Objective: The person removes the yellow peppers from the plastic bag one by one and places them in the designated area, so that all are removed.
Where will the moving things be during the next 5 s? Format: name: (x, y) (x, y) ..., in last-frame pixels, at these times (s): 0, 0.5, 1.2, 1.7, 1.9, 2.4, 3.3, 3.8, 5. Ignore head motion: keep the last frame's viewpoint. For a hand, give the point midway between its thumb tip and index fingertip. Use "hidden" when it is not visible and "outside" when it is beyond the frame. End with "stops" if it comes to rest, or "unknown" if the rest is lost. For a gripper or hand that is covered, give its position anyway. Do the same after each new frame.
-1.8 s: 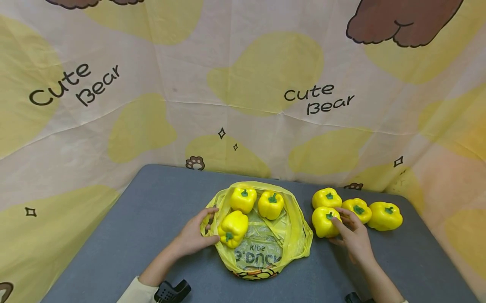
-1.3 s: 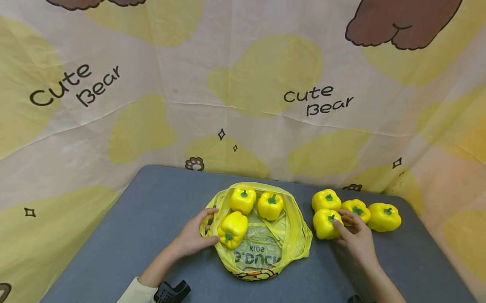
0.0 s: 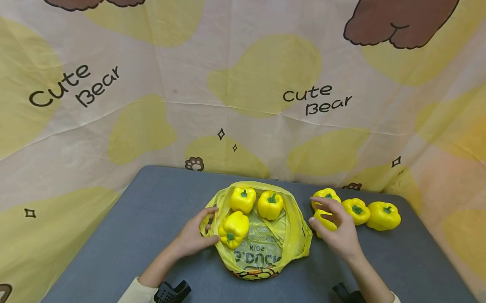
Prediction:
yellow bell pepper: (234, 230) (234, 230) (234, 230) (234, 230) (234, 230) (233, 230) (234, 230) (242, 228) (283, 217)
right hand: (309, 209) (279, 214) (249, 225) (236, 230) (233, 231) (231, 231) (234, 226) (242, 222) (288, 209)

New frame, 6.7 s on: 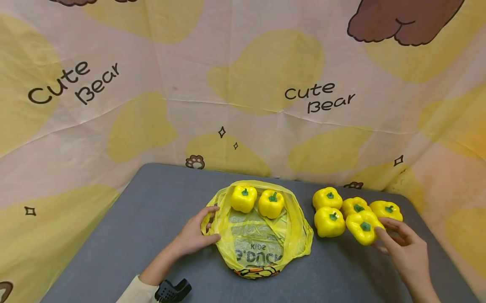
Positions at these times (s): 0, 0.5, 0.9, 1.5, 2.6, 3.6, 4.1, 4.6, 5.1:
yellow bell pepper: (364, 227) (363, 231) (362, 235) (362, 235) (362, 235) (349, 253) (349, 253) (352, 254) (354, 254)
right hand: (374, 224) (372, 227) (371, 230) (372, 230) (376, 229) (368, 229) (353, 234) (340, 248) (346, 246)

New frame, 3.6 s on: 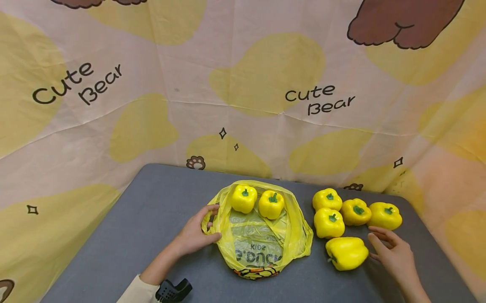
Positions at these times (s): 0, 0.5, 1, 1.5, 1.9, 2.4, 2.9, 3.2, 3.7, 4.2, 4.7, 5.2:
yellow bell pepper: (347, 253) (347, 253) (351, 255) (353, 255) (362, 244) (360, 239) stops
right hand: (368, 230) (352, 235) (339, 249) (346, 247) (364, 236) (365, 233) (367, 234) (368, 233) (369, 233) (365, 233) stops

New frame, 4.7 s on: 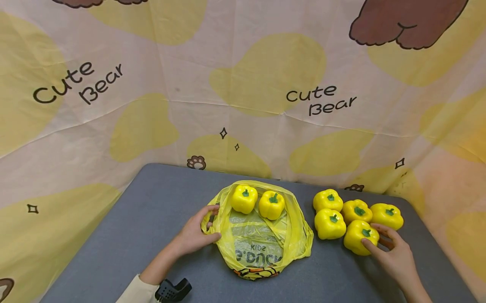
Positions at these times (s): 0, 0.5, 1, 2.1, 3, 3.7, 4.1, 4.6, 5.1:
right hand: (365, 232) (365, 231) (366, 224) (302, 200) (272, 200) (268, 201) stops

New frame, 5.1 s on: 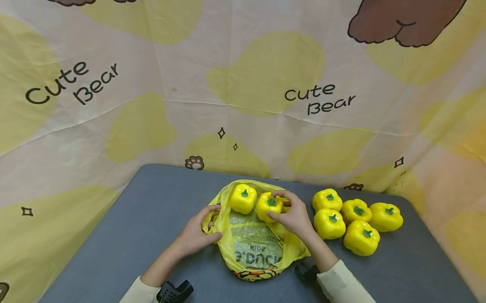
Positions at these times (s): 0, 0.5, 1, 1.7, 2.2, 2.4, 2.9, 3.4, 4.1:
yellow bell pepper: (269, 207) (270, 208) (279, 209) (297, 207) (319, 208) (330, 209) (355, 212) (382, 218) (401, 229)
right hand: (268, 205) (269, 206) (278, 207) (298, 206) (320, 205) (331, 206) (359, 209) (384, 214) (402, 224)

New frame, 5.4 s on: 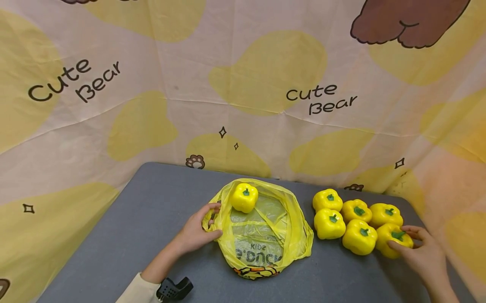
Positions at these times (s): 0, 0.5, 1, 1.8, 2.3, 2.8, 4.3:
right hand: (394, 235) (389, 237) (387, 236) (387, 235) (389, 229) (372, 216) (286, 194)

